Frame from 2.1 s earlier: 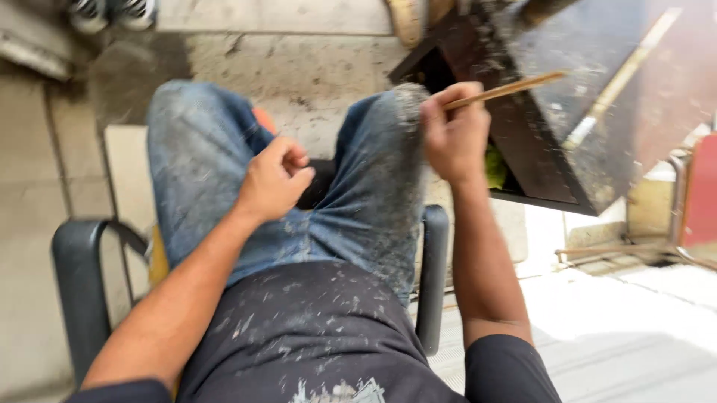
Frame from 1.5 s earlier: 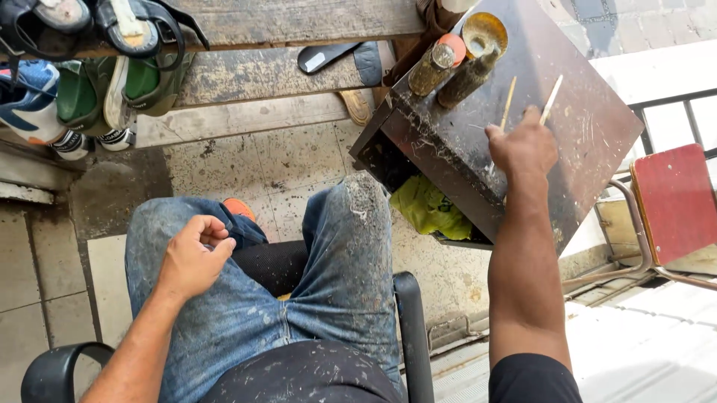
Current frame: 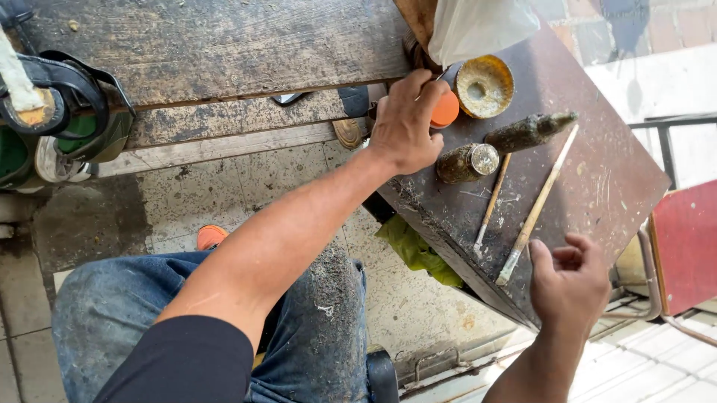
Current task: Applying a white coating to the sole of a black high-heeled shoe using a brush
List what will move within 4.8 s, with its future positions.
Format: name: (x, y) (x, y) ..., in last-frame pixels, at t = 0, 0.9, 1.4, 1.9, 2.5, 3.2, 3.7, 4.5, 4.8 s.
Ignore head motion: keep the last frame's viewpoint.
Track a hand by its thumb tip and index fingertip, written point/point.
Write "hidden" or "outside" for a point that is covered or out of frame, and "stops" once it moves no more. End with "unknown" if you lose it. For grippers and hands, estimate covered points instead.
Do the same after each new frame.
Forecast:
long wooden paintbrush: (538, 206) (538, 206) (538, 206) (538, 206) (538, 206) (456, 402) (434, 373) (198, 366) (166, 382)
orange jar lid: (444, 107) (425, 157) (421, 163) (413, 163) (448, 203) stops
small white plastic jar: (432, 114) (423, 166) (421, 168) (409, 166) (422, 164) stops
left hand: (435, 134)/(443, 90) (434, 187)/(418, 127) (439, 183)/(419, 127) (428, 181)/(410, 134) (362, 198)/(340, 137) (231, 321)/(224, 294) (226, 329)/(221, 309) (24, 350)/outside (86, 302)/(69, 297)
right hand: (537, 244)/(561, 238) (405, 164)/(434, 151) (404, 178)/(418, 152) (423, 176)/(404, 151) (508, 213)/(518, 212) (362, 366)/(371, 360) outside (126, 388)/(135, 391) outside

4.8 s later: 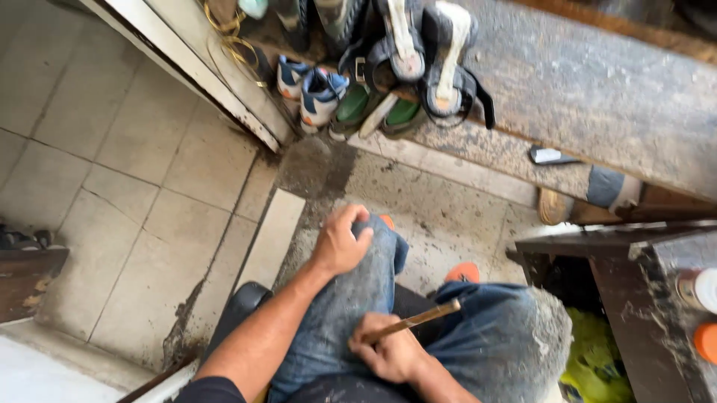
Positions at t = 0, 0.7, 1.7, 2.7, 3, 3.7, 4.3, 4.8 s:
long wooden paintbrush: (409, 322) (486, 295) (507, 304) outside outside outside outside outside
black high-heeled shoe with white sole: (450, 62) (450, 62) (450, 62) (479, 360) (489, 367) (477, 368) (463, 365) (440, 359)
small dark brown cabinet: (655, 325) (655, 325) (655, 325) (655, 325) (655, 325) (655, 325) outside outside
left hand: (367, 231)/(363, 222) (348, 155)/(333, 129) (432, 122)/(425, 109) (428, 327)/(451, 318) (435, 316)/(437, 315) (428, 325)/(437, 317) (415, 320)/(422, 315) (394, 317)/(403, 311)
right hand: (351, 342)/(358, 348) (394, 295)/(398, 299) (405, 286)/(410, 288) outside outside outside (627, 374)/(631, 372) (620, 385)/(627, 382)

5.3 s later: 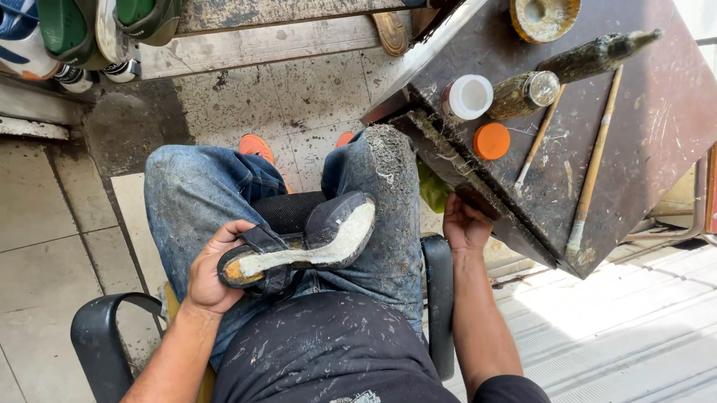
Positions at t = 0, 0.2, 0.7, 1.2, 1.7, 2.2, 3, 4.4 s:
long wooden paintbrush: (595, 160) (595, 160) (595, 160) (595, 160) (595, 160) (595, 160) (595, 160) (627, 88)
orange jar lid: (492, 141) (492, 141) (492, 141) (490, 127) (510, 112) stops
black high-heeled shoe with white sole: (300, 252) (297, 254) (316, 230) (323, 214) (340, 225) (338, 236) (340, 221) (351, 229)
small dark brown cabinet: (555, 129) (554, 131) (548, 151) stops
left hand: (241, 241)/(250, 228) (237, 242)/(246, 229) (253, 222)/(264, 207) (263, 211)/(271, 193) (292, 202)/(299, 193) (319, 316)/(283, 257) (325, 253)/(291, 220) (334, 261)/(314, 235)
right hand: (469, 208)/(474, 198) (465, 208)/(473, 197) (466, 199)/(462, 195) (477, 133)/(486, 131) (351, 277)/(350, 218) (354, 253)/(328, 188) (586, 200)/(600, 189) (502, 84)/(500, 78)

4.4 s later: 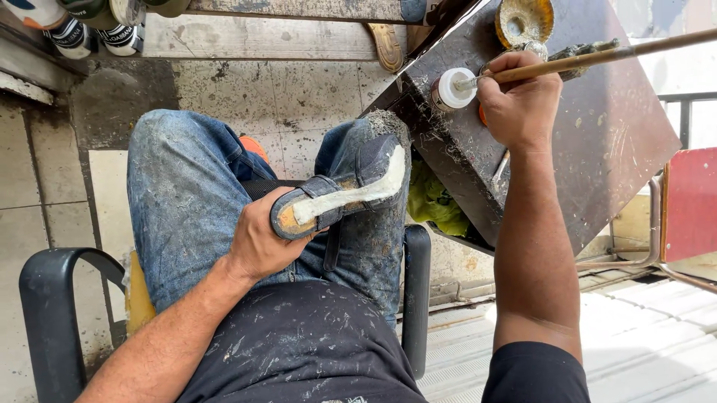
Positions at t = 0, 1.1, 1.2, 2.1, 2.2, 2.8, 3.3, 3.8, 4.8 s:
long wooden paintbrush: (594, 58) (522, 178) (515, 174) (527, 157) (526, 173) (525, 153) (502, 113) (597, 102) (555, 131)
left hand: (321, 227)/(304, 198) (318, 227)/(303, 213) (317, 226)/(303, 213) (317, 223)/(303, 219) (317, 223)/(300, 219) (318, 226)/(302, 219) (313, 230)/(299, 223) (325, 226)/(307, 218) (327, 225)/(305, 217)
right hand: (489, 79)/(487, 73) (448, 173)/(469, 165) (431, 169)/(447, 165) (429, 147)/(445, 150) (412, 156)/(428, 161) (425, 141)/(438, 146) (418, 139)/(431, 137) (513, 92)/(519, 82) (519, 100)/(517, 103)

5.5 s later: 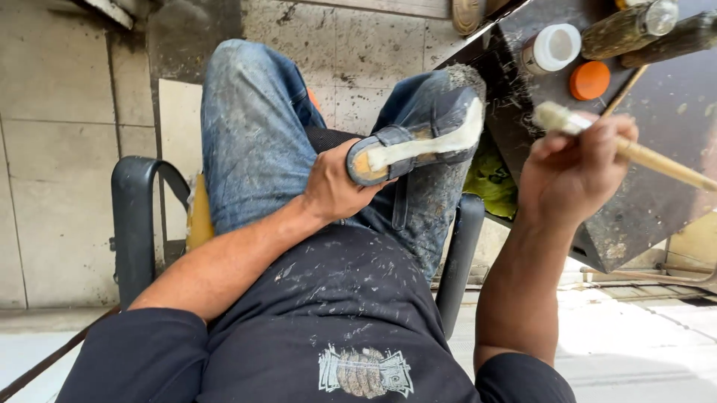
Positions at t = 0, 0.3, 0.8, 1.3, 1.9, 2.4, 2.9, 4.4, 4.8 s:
long wooden paintbrush: (644, 157) (574, 191) (544, 215) (571, 240) (511, 211) (546, 219) (558, 197) (626, 123) (627, 124)
left hand: (395, 179)/(372, 158) (389, 181)/(370, 163) (387, 183)/(366, 170) (385, 185)/(367, 171) (383, 184)/(370, 174) (382, 187)/(366, 175) (380, 184)/(364, 173) (376, 169)/(360, 160) (379, 169)/(359, 161)
right hand: (604, 119)/(600, 138) (458, 151)/(482, 156) (424, 167)/(446, 171) (475, 153)/(493, 168) (392, 186)/(416, 186) (448, 155)/(470, 165) (440, 156)/(464, 165) (511, 95)/(526, 104) (494, 102)/(510, 106)

